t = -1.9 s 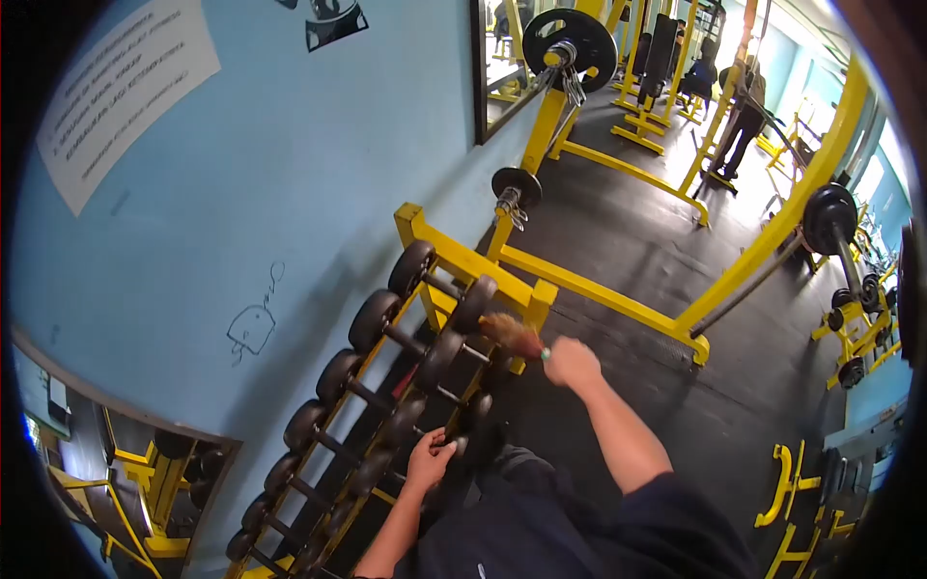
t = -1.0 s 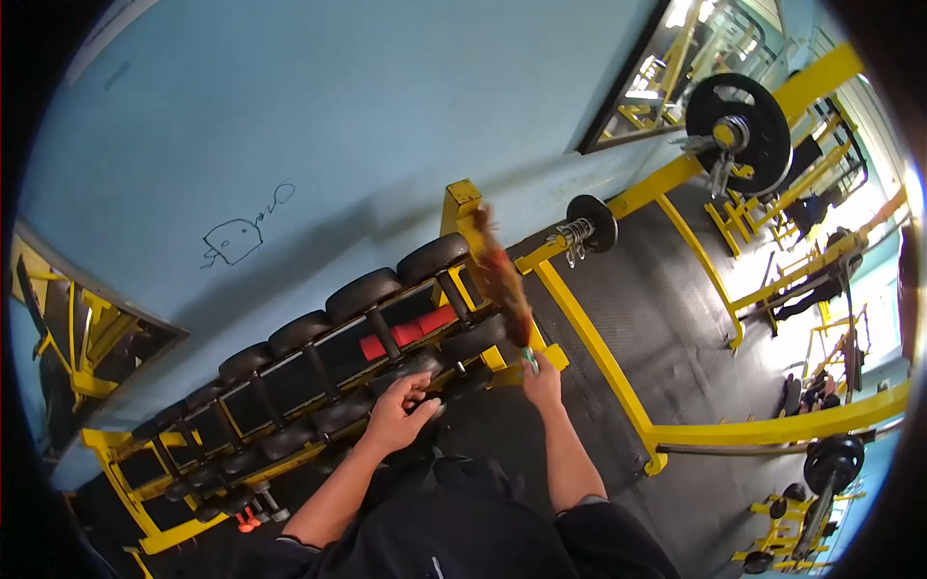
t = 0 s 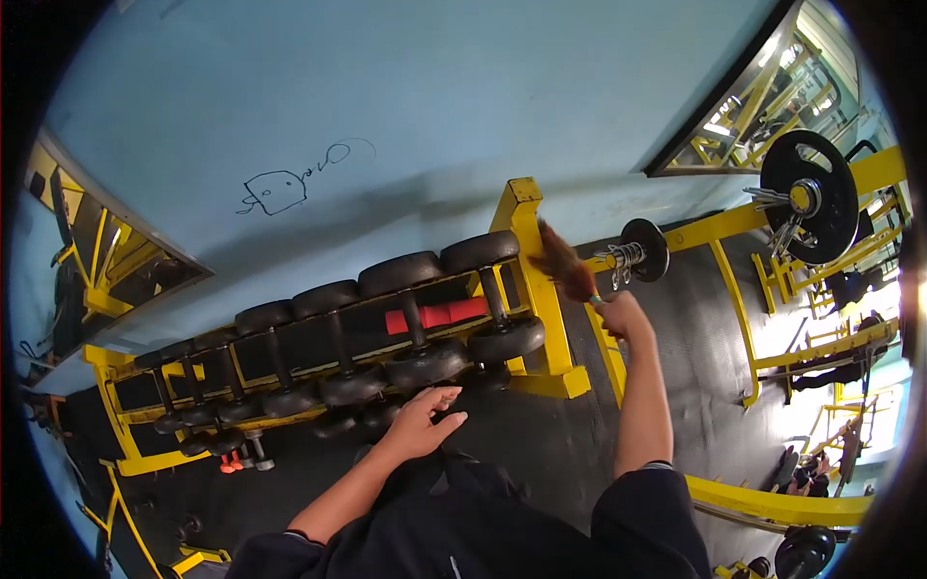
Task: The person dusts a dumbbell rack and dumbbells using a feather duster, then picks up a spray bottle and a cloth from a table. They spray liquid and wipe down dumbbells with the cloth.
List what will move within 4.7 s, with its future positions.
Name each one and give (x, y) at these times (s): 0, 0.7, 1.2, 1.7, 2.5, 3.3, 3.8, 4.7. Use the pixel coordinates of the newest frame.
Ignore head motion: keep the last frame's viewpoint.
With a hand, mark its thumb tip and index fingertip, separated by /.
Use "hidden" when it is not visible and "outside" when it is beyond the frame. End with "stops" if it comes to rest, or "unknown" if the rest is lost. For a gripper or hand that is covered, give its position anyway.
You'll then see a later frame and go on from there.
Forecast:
feather duster with green handle: (569, 269) (614, 409) (546, 443) (531, 412) (501, 392) (488, 348) (554, 432) (548, 388)
left hand: (461, 419)/(456, 391) (456, 461)/(445, 434) (458, 531)/(442, 510) (465, 510)/(448, 495) (486, 452)/(471, 446) (475, 470)/(462, 465) (492, 474)/(478, 465) (594, 370)/(591, 359)
right hand: (596, 304)/(600, 312) (658, 443)/(667, 437) (587, 447)/(593, 435) (552, 445)/(560, 446) (505, 399)/(506, 409) (500, 363)/(503, 373) (593, 467)/(594, 463) (560, 417)/(556, 421)

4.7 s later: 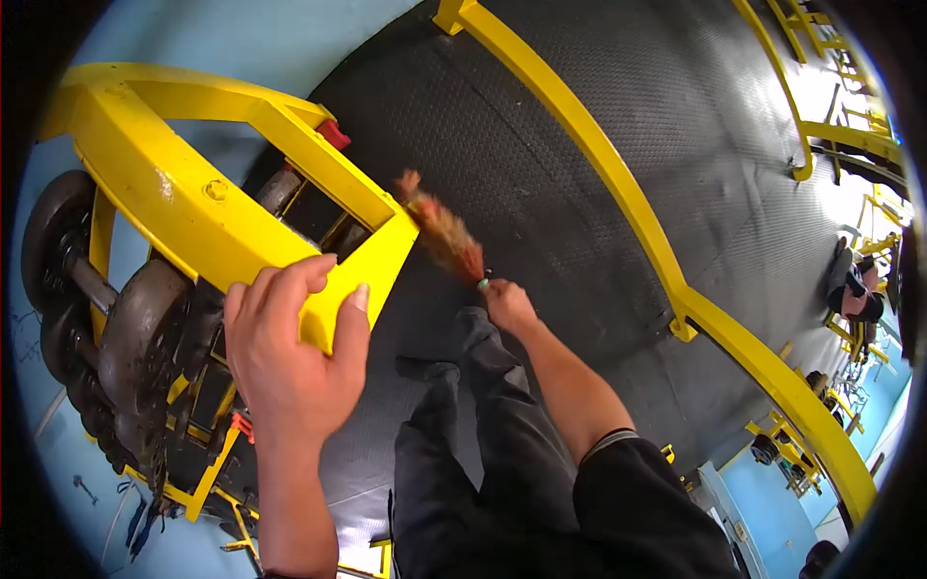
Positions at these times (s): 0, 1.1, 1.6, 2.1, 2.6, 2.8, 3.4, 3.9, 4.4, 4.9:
feather duster with green handle: (446, 236) (188, 122) (379, 162) (438, 277) (386, 282) (348, 335) (306, 359) (283, 410) (258, 430) (229, 439)
left hand: (353, 307)/(330, 272) (345, 291)/(291, 218) (346, 296)/(311, 241) (349, 300)/(317, 246) (317, 454)/(261, 431) (344, 488)/(315, 465) (345, 512)/(336, 501) (369, 515)/(364, 506) (366, 510)/(362, 502) (359, 510)/(356, 501)
right hand: (483, 285)/(486, 287) (298, 179)/(292, 182) (407, 203)/(417, 215) (470, 298)/(479, 304) (424, 340)/(437, 336) (385, 369)/(395, 356) (303, 378)/(294, 353) (284, 426)/(274, 410) (264, 435)/(256, 426) (234, 442)/(226, 434)

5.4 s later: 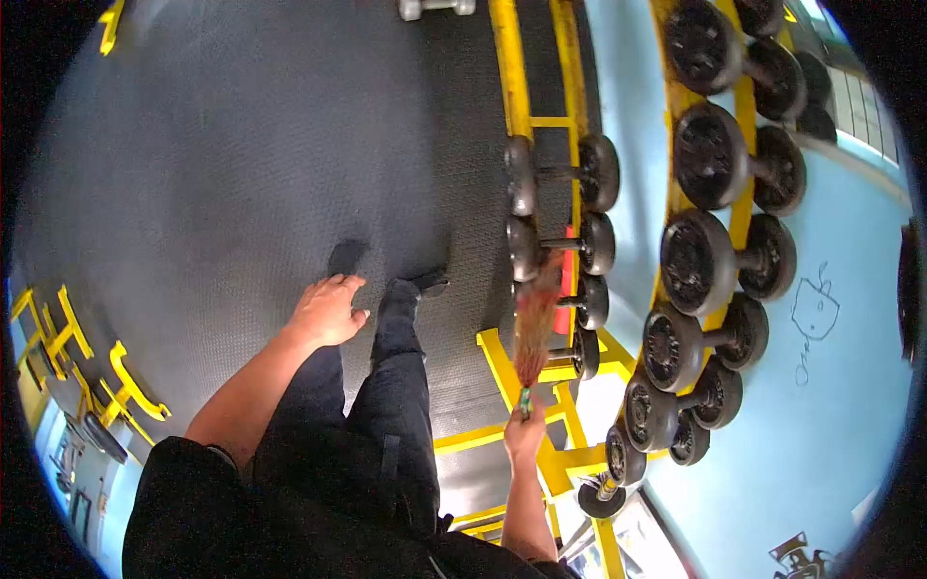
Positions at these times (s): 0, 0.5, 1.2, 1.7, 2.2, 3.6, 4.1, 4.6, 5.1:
feather duster with green handle: (535, 326) (628, 217) (613, 303) (611, 349) (526, 420) (521, 31) (602, 130) (589, 15) outside
left hand: (363, 315)/(359, 280) (495, 338)/(493, 305) (480, 293)/(474, 261) (514, 342)/(513, 312) (484, 357)/(480, 324) (359, 129)/(351, 105) (410, 56)/(404, 44) (360, 37)/(361, 27) (318, 42)/(314, 38)
right hand: (520, 405)/(534, 391) (612, 292)/(623, 280) (603, 367)/(612, 353) (592, 399)/(600, 390) (541, 467)/(542, 461) (519, 85)/(525, 82) (576, 171)/(587, 170) (571, 52)/(582, 56) outside

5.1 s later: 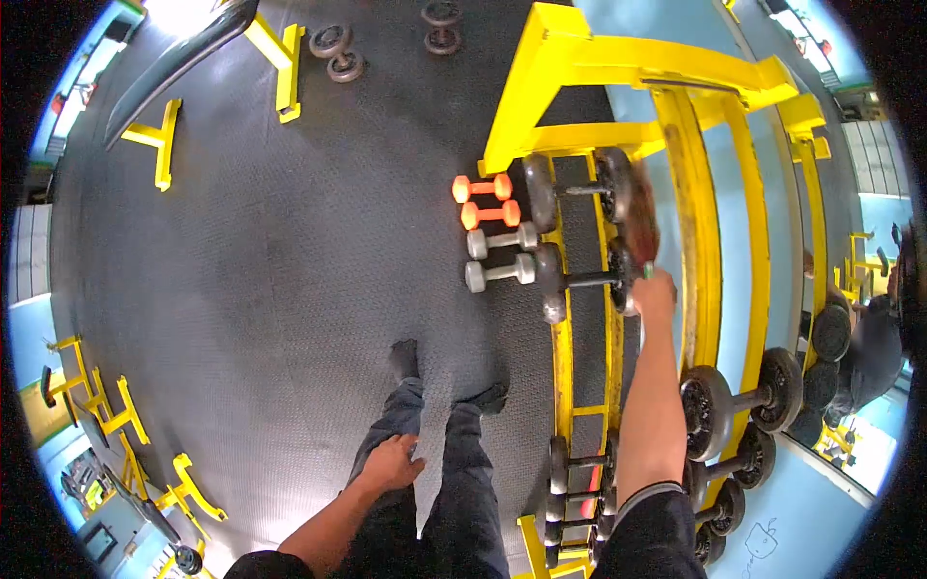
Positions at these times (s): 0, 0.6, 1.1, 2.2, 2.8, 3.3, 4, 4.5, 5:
feather duster with green handle: (640, 220) (524, 262) (518, 348) (175, 384) (113, 336) (70, 349) (49, 245) (58, 159) (83, 83)
left hand: (422, 462)/(413, 438) (383, 431)/(376, 410) (379, 432)/(370, 410) (105, 413)/(109, 401) (86, 386)/(95, 388) (73, 405)/(79, 409) (36, 275)/(38, 278) (44, 179)/(46, 179) unknown
right hand: (643, 289)/(652, 277) (532, 341)/(543, 322) (538, 397)/(544, 388) (328, 372)/(326, 336) (153, 256)/(160, 241) (72, 274)/(72, 260) (68, 203)/(72, 196) (76, 127)/(79, 123) (100, 64)/(102, 62)

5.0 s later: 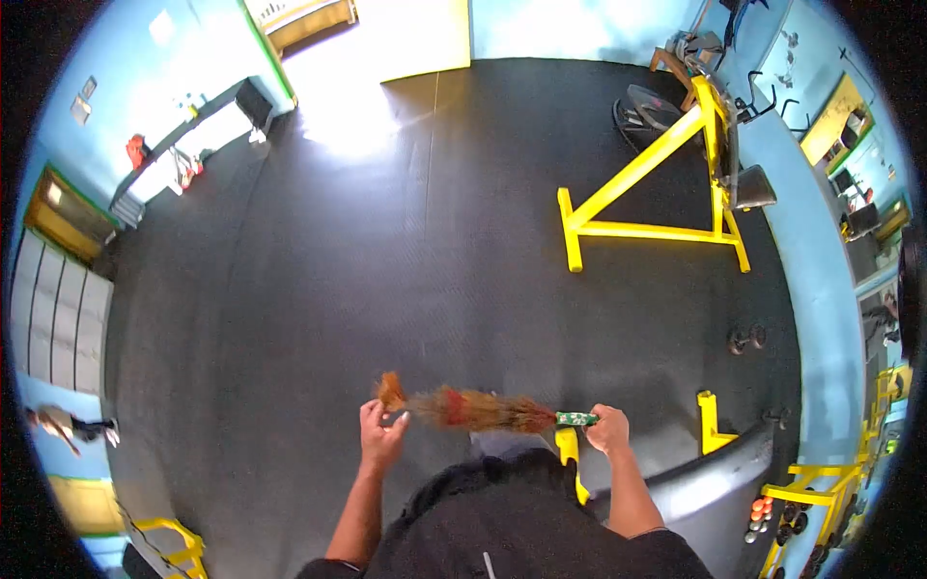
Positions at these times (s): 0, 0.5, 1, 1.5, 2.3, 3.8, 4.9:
feather duster with green handle: (478, 411) (506, 141) (524, 30) (554, 1) outside (700, 43) (710, 71)
left hand: (403, 415)/(386, 393) (399, 190)/(393, 187) (486, 67)/(482, 65) (524, 32)/(522, 31) (586, 14)/(583, 13) (671, 34)/(670, 36) (688, 69)/(690, 69)
right hand: (588, 420)/(593, 418) (581, 233)/(589, 235) (566, 141)/(571, 146) (586, 77)/(591, 79) (644, 41)/(645, 43) (680, 61)/(680, 65) (694, 88)/(698, 92)

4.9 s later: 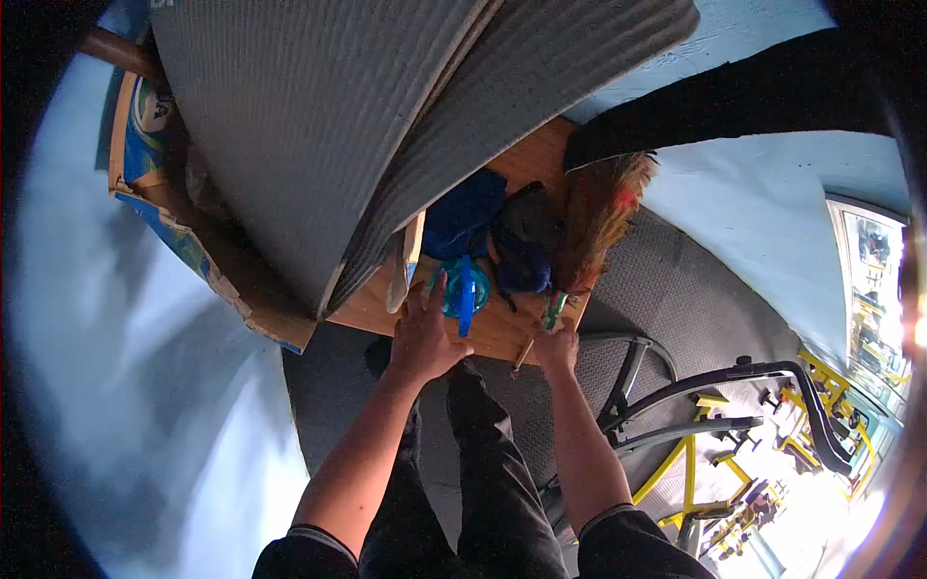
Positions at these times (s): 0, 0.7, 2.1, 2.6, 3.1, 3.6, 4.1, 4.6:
feather duster with green handle: (594, 239) (533, 226) stops
blue and grey cloth: (524, 239) (524, 239) (536, 299) (508, 357) (498, 368) (490, 424) (485, 414) (439, 423)
blue spray bottle: (462, 289) (446, 297) (392, 320) stops
left hand: (468, 343)/(440, 273) (461, 320)/(453, 294) (412, 384)/(355, 345) (486, 407)/(472, 383) (434, 405)/(441, 399) (440, 456)/(428, 450) (440, 433)/(425, 406) (487, 550)/(503, 532)
right hand: (541, 328)/(562, 320) (463, 230)/(491, 217) (567, 304)/(548, 268) (520, 385)/(528, 350) (560, 371)/(571, 339) (571, 431)/(576, 414) (537, 359)/(506, 343) (508, 331)/(447, 331)

